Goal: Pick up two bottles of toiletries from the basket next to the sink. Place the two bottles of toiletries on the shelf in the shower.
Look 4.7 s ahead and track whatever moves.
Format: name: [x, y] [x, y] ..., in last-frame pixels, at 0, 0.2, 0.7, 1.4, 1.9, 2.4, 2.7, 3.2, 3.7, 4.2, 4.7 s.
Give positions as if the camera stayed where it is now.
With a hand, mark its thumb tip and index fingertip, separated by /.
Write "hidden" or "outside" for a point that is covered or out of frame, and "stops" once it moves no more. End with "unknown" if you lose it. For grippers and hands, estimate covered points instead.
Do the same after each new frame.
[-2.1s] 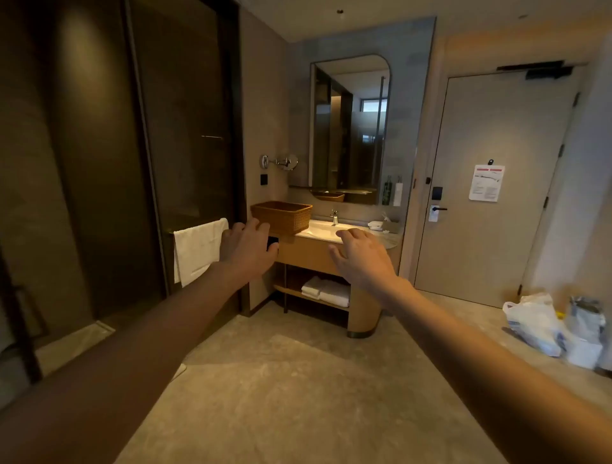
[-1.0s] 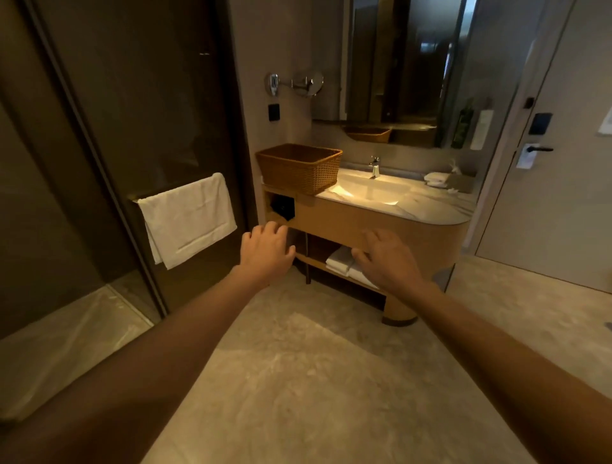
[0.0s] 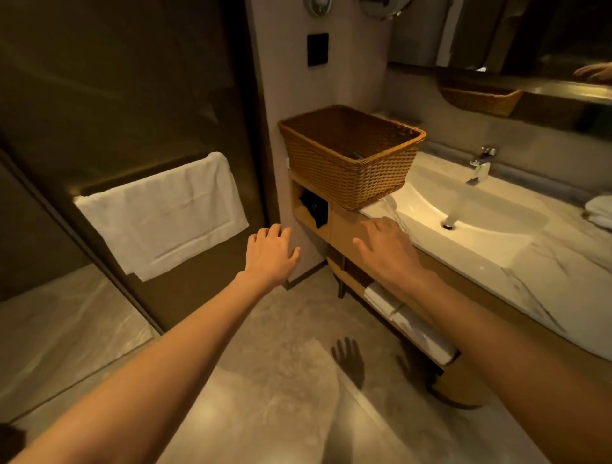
dark green pump bottle (body cleanser): hidden hidden [337, 165] [337, 165] [337, 165] [340, 166] [337, 164] [330, 109] [266, 60] [152, 227] [59, 314]
dark green pump bottle (shampoo): hidden hidden hidden [367, 166] [366, 158] [364, 117] [363, 116] [354, 73] [305, 33] [194, 164] [111, 243]
left hand: [298, 245]/[288, 227] [300, 216]/[289, 202] [309, 147]/[302, 136] [335, 131]/[326, 123] [337, 145]/[326, 134] [339, 161]/[324, 162] [338, 161]/[323, 162] [328, 112]/[308, 101] [260, 63]/[227, 33] [157, 221]/[98, 206] [64, 302]/outside
right hand: [356, 237]/[362, 223] [348, 200]/[352, 190] [347, 129]/[349, 119] [345, 150]/[348, 141] [350, 152]/[355, 151] [357, 123]/[357, 109] [356, 122]/[355, 108] [344, 82]/[345, 63] [278, 32]/[279, 8] [168, 172]/[160, 145] [88, 253]/[71, 223]

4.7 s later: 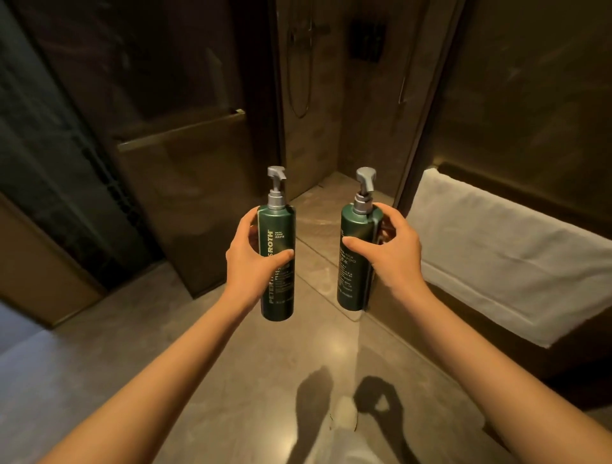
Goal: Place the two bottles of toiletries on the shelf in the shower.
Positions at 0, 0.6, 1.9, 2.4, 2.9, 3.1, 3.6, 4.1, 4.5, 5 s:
dark green pump bottle (body cleanser): [277, 258] [297, 139] [318, 43] [308, 23] outside outside outside outside outside outside
dark green pump bottle (shampoo): [358, 254] [346, 130] [349, 42] [335, 27] outside outside outside outside outside outside
left hand: [293, 252]/[266, 207] [308, 133]/[288, 103] [325, 37]/[312, 19] [316, 16]/outside outside outside outside outside outside outside
right hand: [345, 237]/[369, 202] [336, 121]/[350, 98] [343, 37]/[354, 22] [331, 12]/outside outside outside outside outside outside outside

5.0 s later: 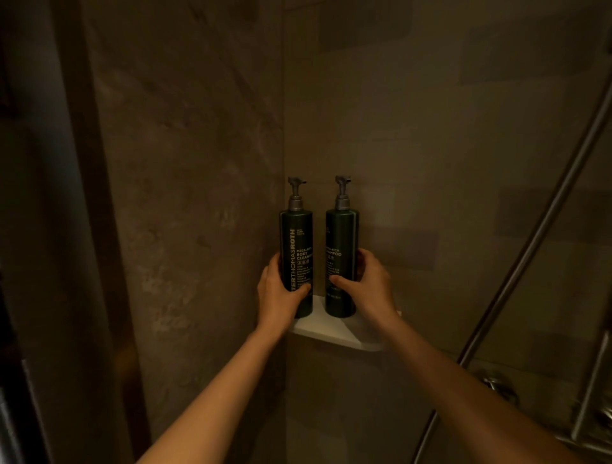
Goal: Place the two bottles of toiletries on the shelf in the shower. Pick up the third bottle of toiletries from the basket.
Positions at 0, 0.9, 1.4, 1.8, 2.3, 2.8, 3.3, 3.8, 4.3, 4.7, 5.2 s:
left hand: [310, 285]/[283, 251] [296, 364]/[279, 332] outside unknown
right hand: [330, 278]/[353, 248] [348, 339]/[351, 313] outside outside outside outside outside unknown

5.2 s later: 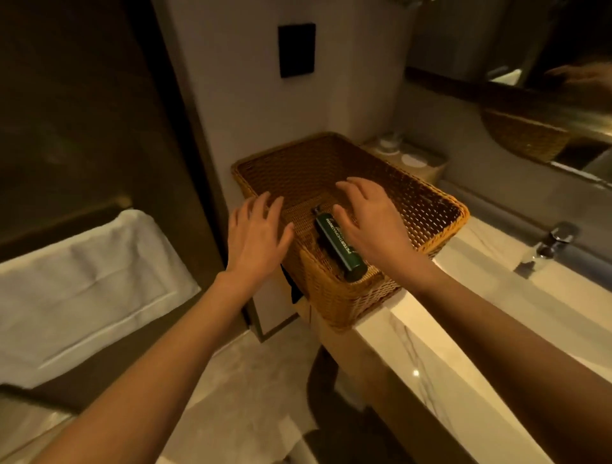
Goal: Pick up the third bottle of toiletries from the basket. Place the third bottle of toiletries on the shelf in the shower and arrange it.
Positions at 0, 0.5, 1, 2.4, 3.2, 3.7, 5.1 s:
dark green pump bottle (body cleanser): [339, 244] [339, 244] [340, 238] hidden hidden outside hidden
left hand: [290, 222]/[277, 197] [299, 199]/[288, 180] [298, 197]/[288, 180] outside unknown
right hand: [337, 203]/[340, 179] [322, 216]/[329, 195] [319, 230]/[331, 224] unknown

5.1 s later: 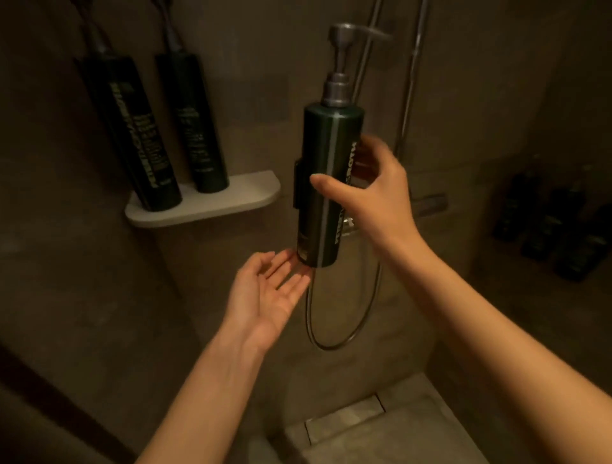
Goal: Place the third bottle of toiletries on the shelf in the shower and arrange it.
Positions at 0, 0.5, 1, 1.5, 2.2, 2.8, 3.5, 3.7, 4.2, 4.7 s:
dark green pump bottle (body cleanser): [326, 182] [262, 97] [253, 118] [254, 117] [254, 117] [254, 117] [254, 117] [255, 119] [247, 120] [242, 122]
left hand: [280, 257]/[293, 250] [265, 158]/[245, 147] [271, 166]/[241, 142] [243, 153]/[220, 126] [160, 146]/[97, 108] [155, 146]/[94, 107] [193, 129]/[148, 86] [208, 114]/[153, 77] [210, 120]/[150, 79] [209, 125]/[159, 87]
right hand: [313, 178]/[347, 132] [249, 84]/[270, 46] [241, 111]/[255, 80] [249, 118]/[252, 81] [183, 132]/[214, 81] [169, 133]/[199, 91] [224, 100]/[241, 56] [235, 113]/[266, 68] [228, 114]/[253, 86] [224, 125]/[248, 87]

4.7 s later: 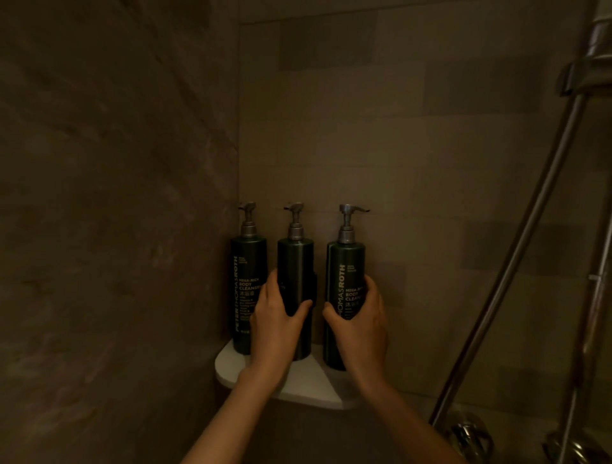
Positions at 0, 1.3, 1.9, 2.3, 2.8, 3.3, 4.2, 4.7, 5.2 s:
left hand: [311, 300]/[281, 262] [311, 308]/[283, 271] [314, 311]/[282, 273] [310, 309]/[277, 274] [267, 301]/[232, 261] [262, 306]/[229, 265] [257, 306]/[235, 271] [307, 307]/[270, 267] [307, 309]/[276, 271]
right hand: [324, 303]/[360, 271] [331, 310]/[362, 280] [334, 310]/[363, 278] [336, 307]/[378, 275] [273, 300]/[311, 262] [284, 295]/[318, 259] [282, 296]/[319, 262] [330, 316]/[377, 285] [327, 316]/[365, 287]

